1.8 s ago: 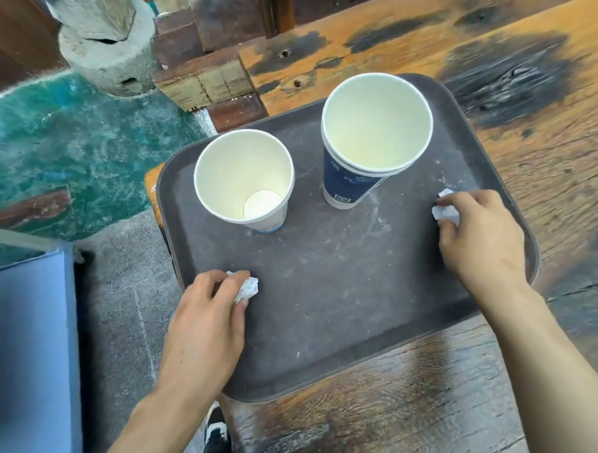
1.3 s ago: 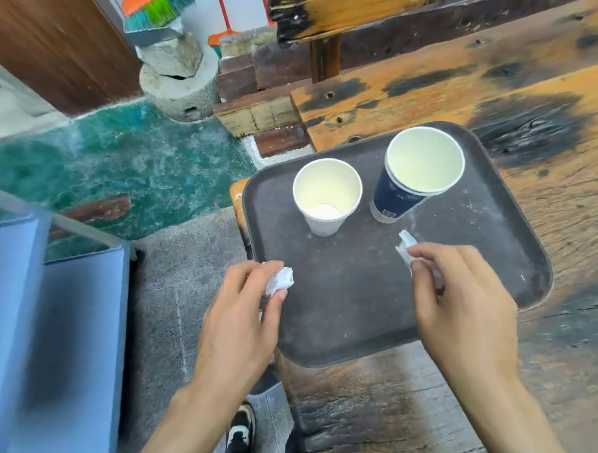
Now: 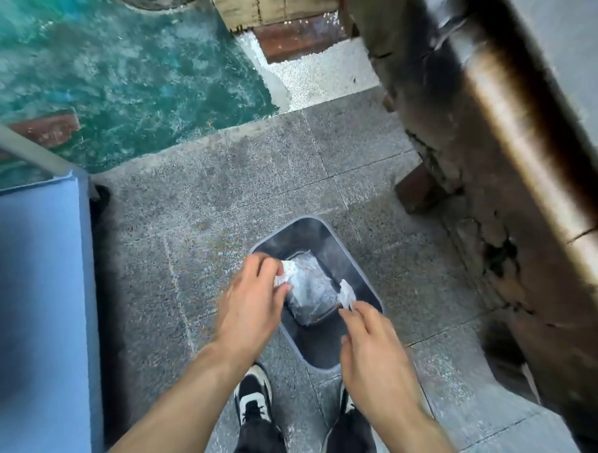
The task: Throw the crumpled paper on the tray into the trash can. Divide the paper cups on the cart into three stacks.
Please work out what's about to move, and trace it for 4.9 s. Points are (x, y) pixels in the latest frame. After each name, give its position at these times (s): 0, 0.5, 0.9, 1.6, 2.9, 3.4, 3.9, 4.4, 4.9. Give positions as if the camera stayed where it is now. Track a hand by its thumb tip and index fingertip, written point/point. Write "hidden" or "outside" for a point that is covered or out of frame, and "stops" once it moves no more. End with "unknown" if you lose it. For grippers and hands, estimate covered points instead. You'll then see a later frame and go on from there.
crumpled white paper: (285, 273) (286, 287) hidden hidden hidden hidden hidden hidden hidden
crumpled white paper: (346, 294) (335, 301) (335, 301) hidden hidden hidden hidden hidden hidden
left hand: (290, 284)/(281, 274) (282, 293)/(281, 281) (212, 242)/(202, 191) unknown
right hand: (344, 337)/(340, 305) (333, 337)/(339, 302) (364, 339)/(381, 270) unknown

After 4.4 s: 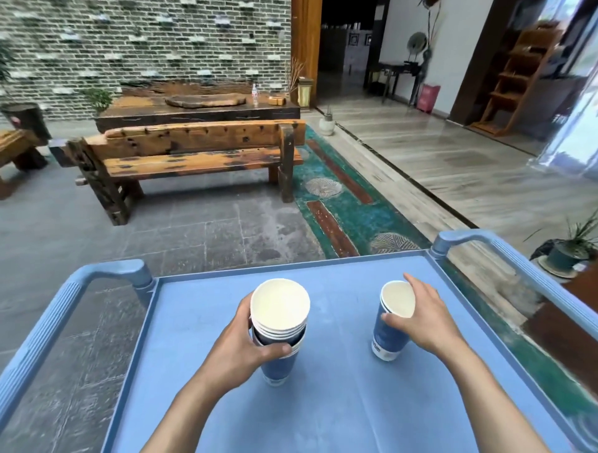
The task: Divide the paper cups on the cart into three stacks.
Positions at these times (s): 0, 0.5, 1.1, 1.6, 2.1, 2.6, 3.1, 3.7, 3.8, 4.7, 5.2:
short stack of blue paper cups: (393, 320) (370, 333) stops
white paper cup: (280, 306) (280, 306) (282, 299) (291, 274) (319, 318) (315, 331) stops
short stack of blue paper cups: (278, 335) (278, 335) (269, 333) (270, 319) (253, 314) (253, 314) (268, 297) (426, 292) (413, 300) (383, 312) (383, 312)
white paper cup: hidden hidden hidden hidden hidden hidden hidden (262, 328) (262, 328) (256, 334) (284, 290)
blue paper cup: (278, 363) (278, 363) (261, 370) (262, 366) (256, 371) (256, 371) (256, 371) (256, 371) (256, 371) (256, 371) (260, 367)
left hand: (293, 351)/(272, 291) (293, 350)/(276, 299) (286, 349)/(276, 295) (282, 342)/(272, 295) (263, 343)/(249, 299) (262, 348)/(248, 304) (267, 365)/(256, 311) (269, 359)/(255, 310) (269, 362)/(255, 310) (272, 371)/(259, 316) (270, 363)/(254, 312)
right hand: (384, 316)/(404, 276) (307, 304)/(326, 238) (277, 315)/(271, 250) (291, 261)/(304, 214) (301, 319)/(324, 275) (260, 288)/(279, 245) (255, 293)/(273, 234) (413, 278)/(443, 245) (393, 298)/(421, 264) (255, 364)/(245, 299) (299, 258)/(305, 240)

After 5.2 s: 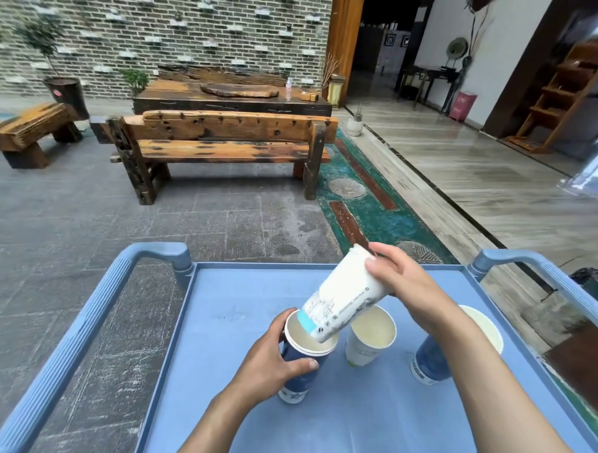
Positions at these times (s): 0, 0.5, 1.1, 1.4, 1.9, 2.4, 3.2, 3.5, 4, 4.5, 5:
white paper cup: (343, 294) (385, 299) (378, 321) (378, 321) (378, 321) (378, 321) hidden hidden hidden hidden hidden
white paper cup: (310, 333) (310, 333) (310, 333) (299, 332) (324, 325) (380, 267) (379, 323) stops
blue paper cup: (302, 366) (298, 365) (300, 367) (299, 376) (294, 361) (294, 359) (286, 358) (295, 334) (541, 299) (460, 325) (458, 329)
left hand: (316, 365)/(300, 311) (311, 359)/(291, 306) (311, 368)/(300, 322) (307, 381)/(301, 327) (306, 378)/(307, 321) (300, 376)/(292, 318) (292, 380)/(284, 321) (286, 389)/(271, 326) (320, 364)/(307, 318) (356, 357)/(337, 308) (382, 366)/(358, 311)
right hand: (364, 263)/(363, 244) (375, 286)/(395, 254) (305, 329)/(317, 277) (288, 356)/(287, 296) (325, 331)/(319, 280) (384, 263)/(399, 220) (292, 329)/(306, 276) (283, 327)/(300, 271) (534, 293)/(578, 239) (436, 341)/(461, 290) (468, 375)/(479, 339)

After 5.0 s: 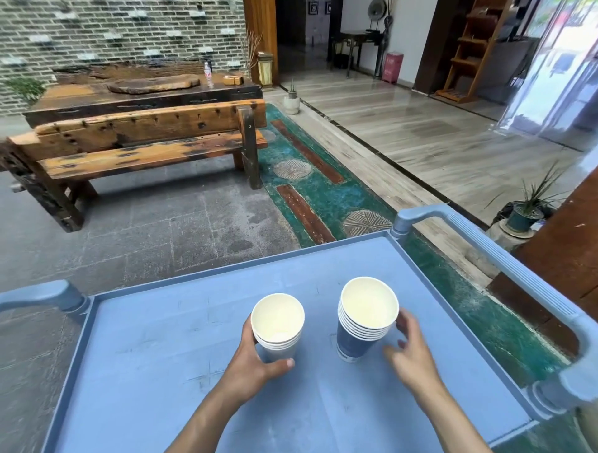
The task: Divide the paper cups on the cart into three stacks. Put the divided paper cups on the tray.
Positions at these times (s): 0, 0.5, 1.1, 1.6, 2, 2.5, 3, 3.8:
short stack of blue paper cups: (355, 341) (355, 328) (366, 358) hidden hidden hidden hidden hidden
white paper cup: (278, 322) (271, 311) (229, 295) outside hidden hidden hidden hidden
blue paper cup: (368, 304) (360, 287) (400, 289) hidden hidden hidden hidden hidden
left hand: (293, 363)/(266, 310) (289, 345)/(262, 305) (247, 344)/(226, 277) outside unknown
right hand: (379, 348)/(388, 309) (336, 339)/(358, 301) (342, 356)/(410, 308) unknown

